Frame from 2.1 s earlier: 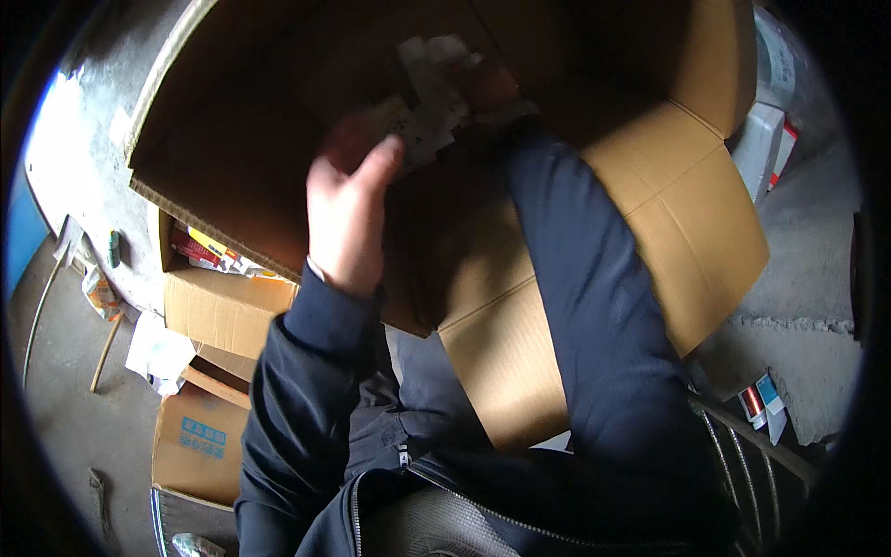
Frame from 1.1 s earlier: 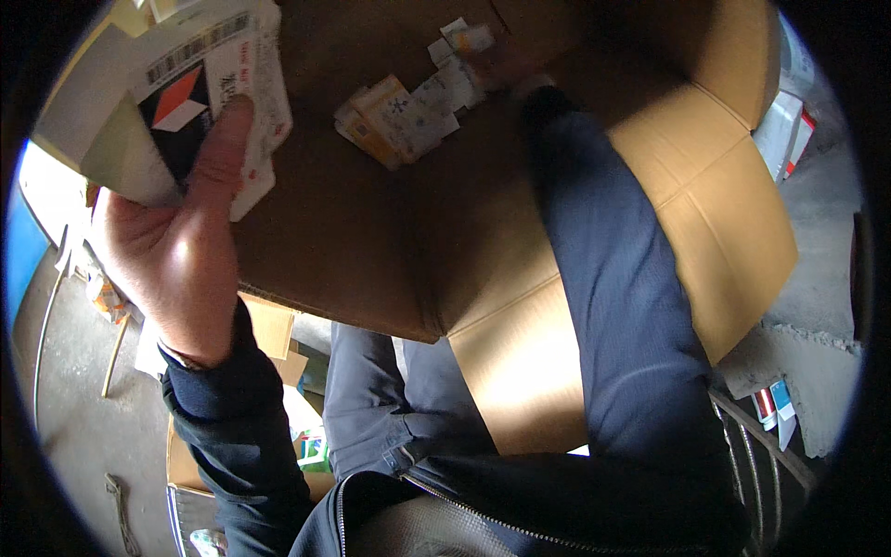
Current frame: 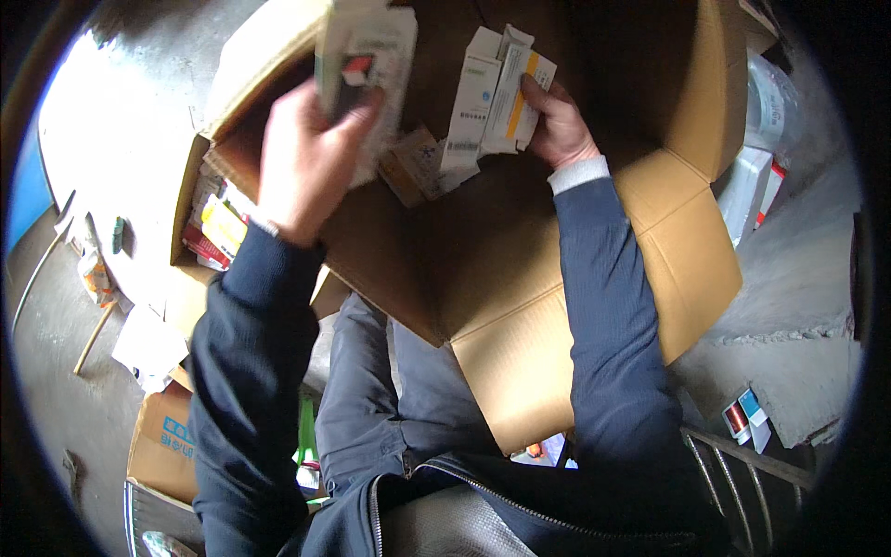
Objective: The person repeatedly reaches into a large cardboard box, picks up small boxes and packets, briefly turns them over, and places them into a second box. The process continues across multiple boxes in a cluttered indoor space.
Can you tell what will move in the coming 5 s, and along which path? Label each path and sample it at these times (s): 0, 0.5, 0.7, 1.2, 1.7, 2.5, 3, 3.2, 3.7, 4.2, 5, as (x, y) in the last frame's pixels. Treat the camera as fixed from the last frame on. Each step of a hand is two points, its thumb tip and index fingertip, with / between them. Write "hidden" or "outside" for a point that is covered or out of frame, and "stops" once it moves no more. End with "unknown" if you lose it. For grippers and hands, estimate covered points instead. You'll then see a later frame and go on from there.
stack of flattened medicine cartons: (365, 84) (264, 188) (223, 324) (280, 341) (295, 342) (307, 353) (327, 358) (323, 360) (298, 346) (235, 283) (220, 244)
flattened white carton with orange stripe: (501, 95) (297, 224) (237, 342) (299, 355) (315, 356) (323, 363) (336, 365) (331, 365) (300, 349) (226, 306) hidden
bunch of flattened orange and white cartons: (415, 164) (415, 164) (415, 164) (414, 165) (498, 109) (472, 130) (479, 137) (481, 140) (487, 147) (370, 256) (291, 283)
left hand: (380, 100)/(369, 85) (309, 274)/(309, 236) (242, 353)/(234, 307) (305, 369)/(287, 331) (321, 368)/(304, 334) (330, 376)/(311, 345) (346, 380)/(338, 360) (338, 377)/(331, 360) (306, 361)/(297, 344) (229, 332)/(216, 320) (326, 398)/(311, 389)
right hand: (524, 79)/(502, 66) (486, 104)/(498, 94) (464, 141)/(481, 119) (430, 152)/(435, 131) (505, 93)/(508, 78) (476, 122)/(478, 103) (444, 146)/(447, 119) (450, 142)/(453, 111) (455, 160)/(467, 122) (324, 365)/(326, 349) (442, 165)/(471, 151)

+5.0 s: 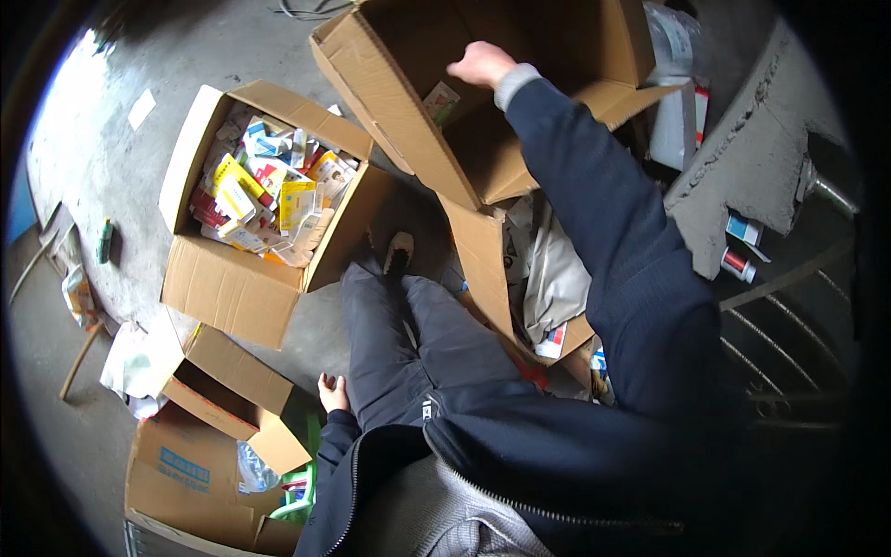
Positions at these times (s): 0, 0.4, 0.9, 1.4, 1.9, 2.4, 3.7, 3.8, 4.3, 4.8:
flattened green and white carton: (440, 103) (440, 103) (462, 69) (496, 22) (384, 309) hidden hidden hidden hidden hidden
left hand: (339, 377)/(321, 373) (328, 375)/(313, 369) (365, 394)/(349, 390) (344, 378)/(329, 372) (307, 429)/(293, 420) (250, 406)/(231, 391) (238, 328)/(223, 297) (240, 318)/(226, 287) (238, 310)/(222, 279) (252, 394)/(229, 373)
right hand: (453, 76)/(468, 73) (461, 134)/(470, 131) (447, 106)/(454, 102) (473, 41)/(488, 28) (435, 378)/(431, 359) (494, 342)/(506, 325) (497, 328)/(493, 324) (492, 325)/(489, 322) (508, 319)/(502, 316) (505, 322)/(512, 316)

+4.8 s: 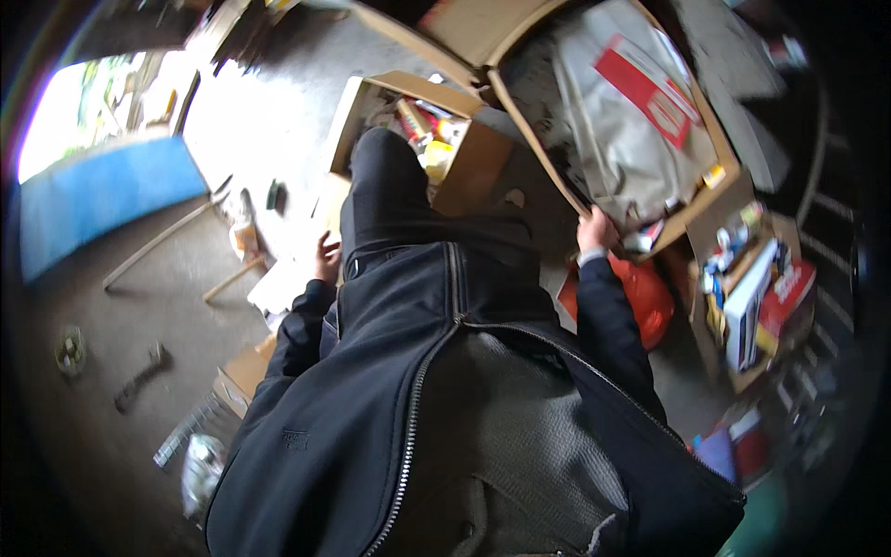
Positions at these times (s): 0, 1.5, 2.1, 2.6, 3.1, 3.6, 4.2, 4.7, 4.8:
large paper poster, white with red and yellow print: (629, 118) (629, 118) (629, 118) (629, 118) (629, 118) (629, 118) (634, 103) (669, 70) (693, 84)
left hand: (338, 253)/(326, 234) (351, 273)/(359, 271) (364, 253)/(361, 246) (369, 297)/(365, 290) (348, 287)/(345, 280) (362, 321)/(362, 314) (395, 335)/(390, 325) (395, 310)/(392, 301) (394, 292)/(391, 282)
right hand: (585, 215)/(594, 211) (584, 221)/(591, 215) (585, 228)/(594, 221) (587, 227)/(594, 217) (581, 223)/(582, 223) (573, 215)/(580, 212) (593, 160)/(610, 128) (711, 147)/(715, 141) (734, 167)/(738, 161)

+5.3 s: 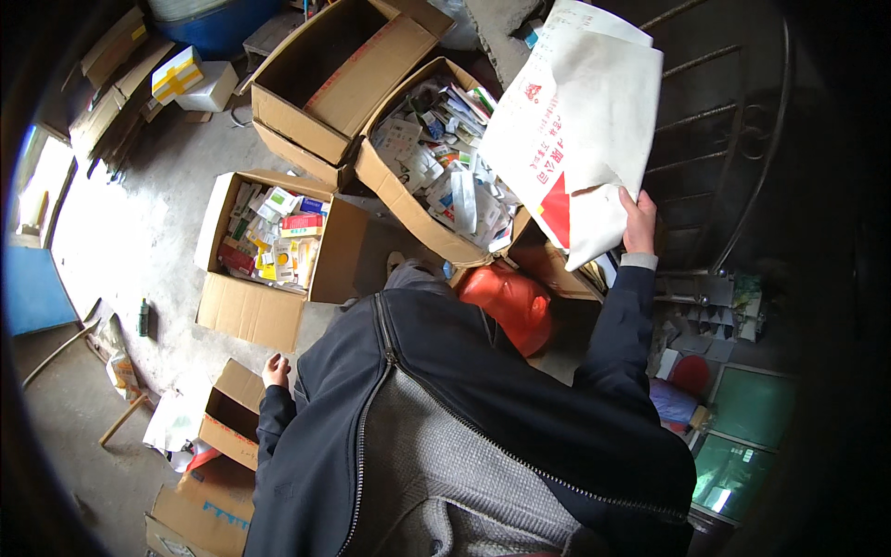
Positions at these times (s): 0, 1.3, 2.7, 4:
large paper poster, white with red and yellow print: (578, 128) (278, 204) (268, 217) (166, 281)
left hand: (283, 357)/(276, 352) (361, 398)/(354, 399) (274, 234)/(266, 232) (198, 479)/(182, 475)
right hand: (622, 187)/(618, 184) (329, 165)/(321, 162) (298, 218)/(295, 214) (176, 134)/(176, 137)

